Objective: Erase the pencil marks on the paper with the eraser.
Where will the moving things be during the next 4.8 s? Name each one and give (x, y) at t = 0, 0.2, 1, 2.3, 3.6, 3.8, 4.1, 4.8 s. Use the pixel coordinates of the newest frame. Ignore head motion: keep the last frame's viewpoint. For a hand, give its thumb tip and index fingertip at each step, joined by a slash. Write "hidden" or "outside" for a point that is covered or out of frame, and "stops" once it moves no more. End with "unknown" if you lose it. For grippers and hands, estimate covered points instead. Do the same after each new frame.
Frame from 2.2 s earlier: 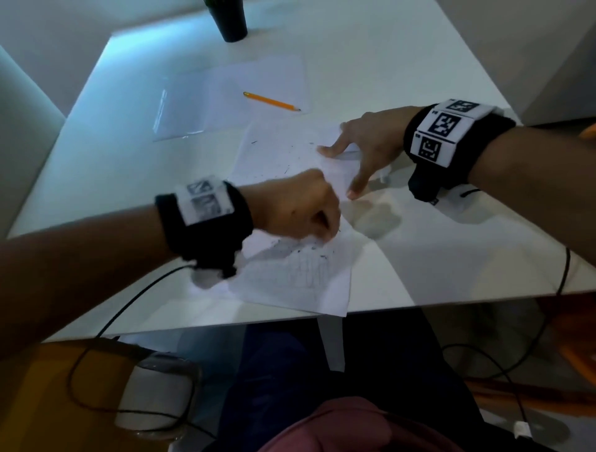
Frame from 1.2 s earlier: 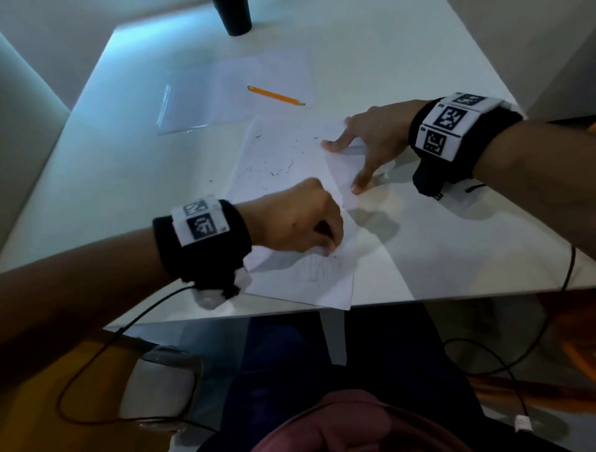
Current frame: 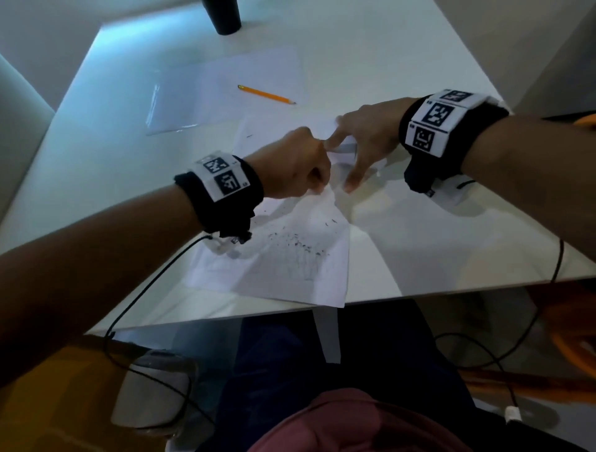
small white eraser: (314, 193) (296, 244) (300, 196) (295, 213) (294, 198) (296, 225) (308, 206) (306, 233)
left hand: (310, 184)/(318, 187) (297, 236)/(302, 239) (303, 191)/(309, 191) (294, 202)/(301, 206) (296, 191)/(302, 195) (299, 217)/(305, 217) (308, 195)/(320, 199) (310, 222)/(313, 223)
right hand: (336, 198)/(318, 150) (336, 196)/(313, 143) (337, 197)/(314, 145) (322, 216)/(303, 164) (323, 213)/(317, 173) (318, 218)/(309, 165) (322, 219)/(312, 178) (317, 220)/(301, 158)

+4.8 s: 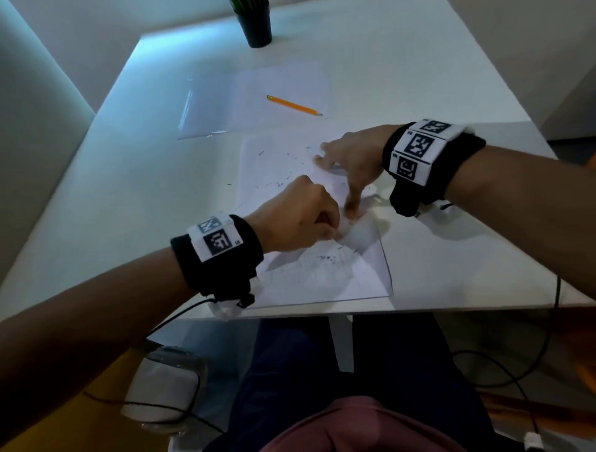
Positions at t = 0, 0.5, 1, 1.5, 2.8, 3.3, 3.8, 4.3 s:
small white eraser: (328, 240) (310, 174) (345, 200) (339, 211) (325, 237) (326, 231) (318, 220) (317, 210)
left hand: (333, 230)/(335, 231) (308, 179)/(303, 174) (298, 250)/(301, 193) (310, 266)/(310, 187) (312, 273)/(314, 189) (315, 274)/(318, 189) (318, 272)/(318, 188) (319, 258)/(314, 183)
right hand: (340, 229)/(325, 167) (309, 197)/(298, 169) (345, 201)/(346, 203) (337, 209)/(338, 211) (328, 230)/(333, 232) (325, 224)/(330, 225) (321, 218)/(326, 217) (321, 208)/(327, 208)

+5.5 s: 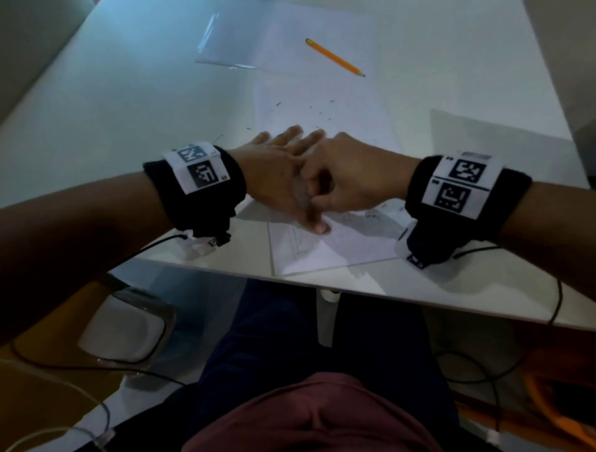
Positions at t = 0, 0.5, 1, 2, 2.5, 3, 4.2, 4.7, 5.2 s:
small white eraser: (312, 202) (323, 202) (338, 203) hidden hidden hidden (347, 182) (334, 189) (327, 200)
left hand: (330, 229)/(338, 158) (329, 230)/(336, 147) (326, 230)/(334, 146) (307, 223)/(294, 160) (302, 238)/(312, 172) (322, 239)/(326, 176) (312, 237)/(320, 158) (313, 240)/(326, 155) (313, 241)/(326, 156)
right hand: (316, 198)/(325, 197) (328, 195)/(338, 194) (338, 197)/(351, 195) (397, 173)/(398, 172) (399, 175)/(399, 172) (397, 175)/(398, 171) (350, 183)/(355, 182) (340, 185)/(343, 188) (331, 194)/(332, 196)

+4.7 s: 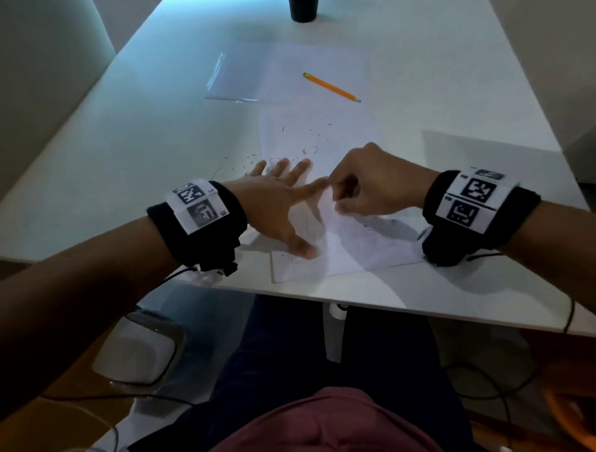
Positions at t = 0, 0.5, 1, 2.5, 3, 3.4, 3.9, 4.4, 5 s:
white paper sheet with pencil marks: (333, 184) (333, 184) (332, 183) (344, 187) stops
small white eraser: (335, 206) (328, 216) (322, 220) (353, 213) (359, 206) (364, 201) (342, 225) (344, 216) (356, 202)
left hand: (316, 254)/(326, 175) (317, 255)/(326, 175) (317, 255)/(326, 177) (334, 245)/(359, 184) (335, 247)/(360, 181) stops
right hand: (340, 202)/(343, 204) (332, 210)/(334, 213) (329, 211)/(329, 216) (360, 213)/(360, 218) (364, 205)/(368, 210) (369, 198)/(369, 207) (353, 225)/(357, 231) (353, 213)/(355, 222) (358, 200)/(362, 209)

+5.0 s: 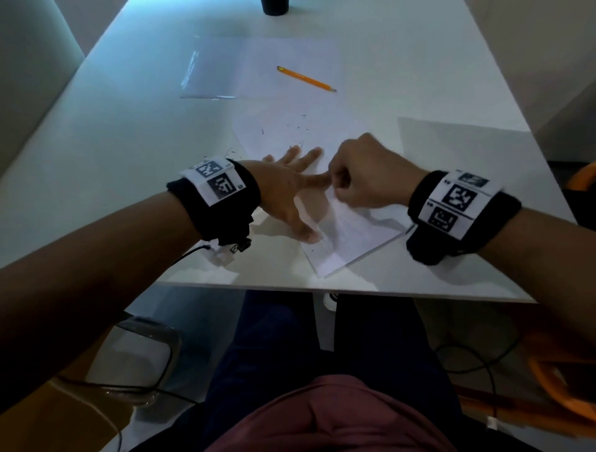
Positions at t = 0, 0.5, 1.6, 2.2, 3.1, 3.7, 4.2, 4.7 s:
small white eraser: (335, 192) (326, 193) (315, 208) (317, 193) (328, 177) (299, 212) (301, 207) (303, 186)
left hand: (318, 242)/(337, 175) (317, 243)/(336, 178) (317, 243)/(334, 179) (316, 242)/(331, 175) (306, 238)/(294, 164) (302, 238)/(298, 159) stops
right hand: (337, 190)/(341, 199) (329, 193)/(336, 197) (325, 207)/(329, 211) (327, 193)/(327, 198) (331, 176)/(330, 175) (308, 209)/(310, 213) (307, 202)/(309, 208) (307, 185)/(311, 191)

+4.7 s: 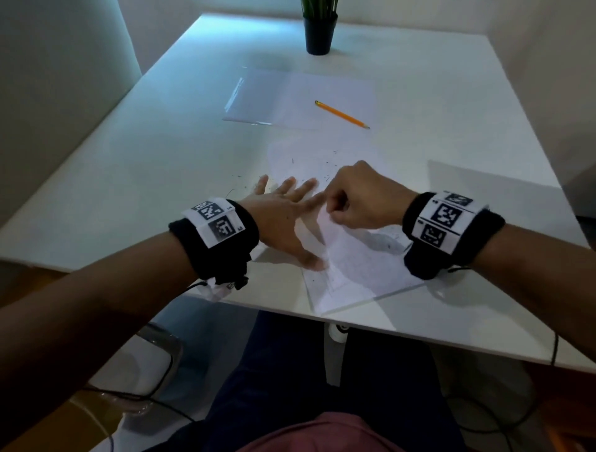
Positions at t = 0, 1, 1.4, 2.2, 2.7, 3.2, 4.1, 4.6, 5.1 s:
small white eraser: (331, 215) (316, 224) (313, 237) (306, 218) (313, 243) (316, 236) (323, 246) (362, 202) (361, 203)
left hand: (326, 267)/(327, 190) (328, 267)/(331, 196) (328, 267)/(328, 203) (327, 266)/(327, 211) (326, 267)/(328, 204) (326, 267)/(326, 191) (323, 268)/(321, 187) (319, 267)/(328, 188) (348, 282)/(352, 228)
right hand: (335, 215)/(337, 222) (322, 225)/(324, 231) (317, 236)/(318, 242) (310, 218)/(311, 224) (318, 240)/(320, 245) (321, 233)/(329, 235) (333, 244)/(339, 248) (363, 205)/(368, 204) (364, 204)/(368, 207)

